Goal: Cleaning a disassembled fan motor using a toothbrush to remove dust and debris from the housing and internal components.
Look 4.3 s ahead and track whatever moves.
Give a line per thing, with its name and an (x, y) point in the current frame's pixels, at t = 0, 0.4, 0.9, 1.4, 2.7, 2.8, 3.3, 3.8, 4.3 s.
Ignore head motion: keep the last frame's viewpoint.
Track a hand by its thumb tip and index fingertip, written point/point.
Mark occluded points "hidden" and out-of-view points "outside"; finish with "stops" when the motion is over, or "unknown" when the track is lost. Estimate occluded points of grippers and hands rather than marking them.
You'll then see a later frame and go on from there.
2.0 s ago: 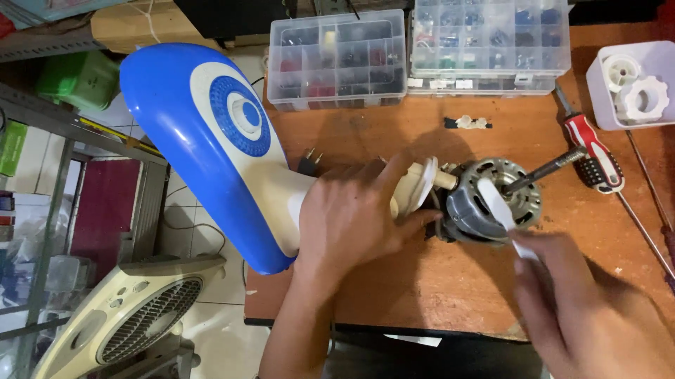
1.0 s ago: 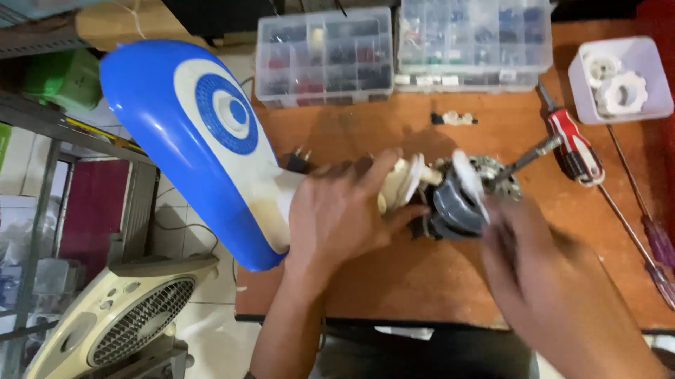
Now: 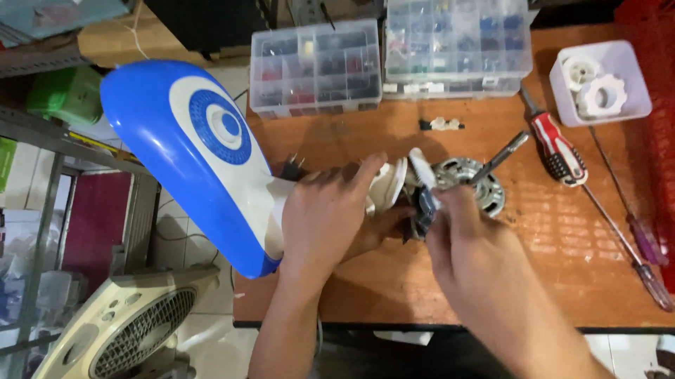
white toothbrush: (437, 198) (426, 228) (400, 260) (547, 256) (504, 234) (503, 233) (507, 236) (513, 239) (513, 239)
blue and white fan stand with motor: (277, 202) (280, 203) (279, 202) (282, 201) (310, 182) (309, 181) (314, 174) stops
left hand: (416, 212)/(377, 159) (416, 213)/(378, 165) (413, 208)/(377, 164) (410, 208)/(377, 156) (400, 131)/(376, 148) (388, 121)/(368, 157) (473, 218)/(532, 194) (412, 218)/(504, 190) (433, 252)/(491, 215)
right hand: (436, 227)/(434, 205) (429, 262)/(426, 252) (401, 289)/(393, 266) (554, 285)/(554, 259) (500, 235)/(519, 227) (500, 235)/(517, 228) (495, 321)/(492, 218) (589, 205)/(554, 152) (462, 223)/(460, 220)

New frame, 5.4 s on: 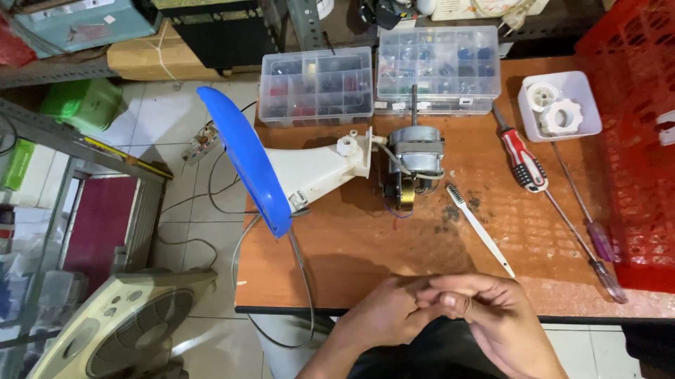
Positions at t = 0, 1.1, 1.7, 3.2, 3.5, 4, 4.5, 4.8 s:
white vented plastic motor cover: (426, 5) (426, 5) (426, 5) outside outside outside outside outside
left hand: (446, 304)/(453, 291) (385, 360)/(378, 281) (374, 252)/(423, 211) (390, 230)/(390, 234) stops
right hand: (446, 301)/(433, 285) (443, 264)/(441, 220) (419, 266)/(422, 215) outside (448, 16)/outside outside outside outside

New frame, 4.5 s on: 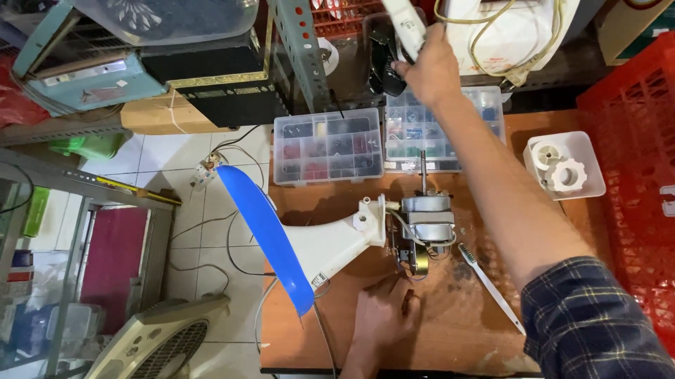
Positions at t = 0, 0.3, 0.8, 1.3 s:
white vented plastic motor cover: (406, 23) (415, 18) (414, 25) (455, 47)
right hand: (396, 64)/(422, 44) (405, 51)/(428, 33) (414, 60)/(432, 28) (464, 79)/(486, 52)

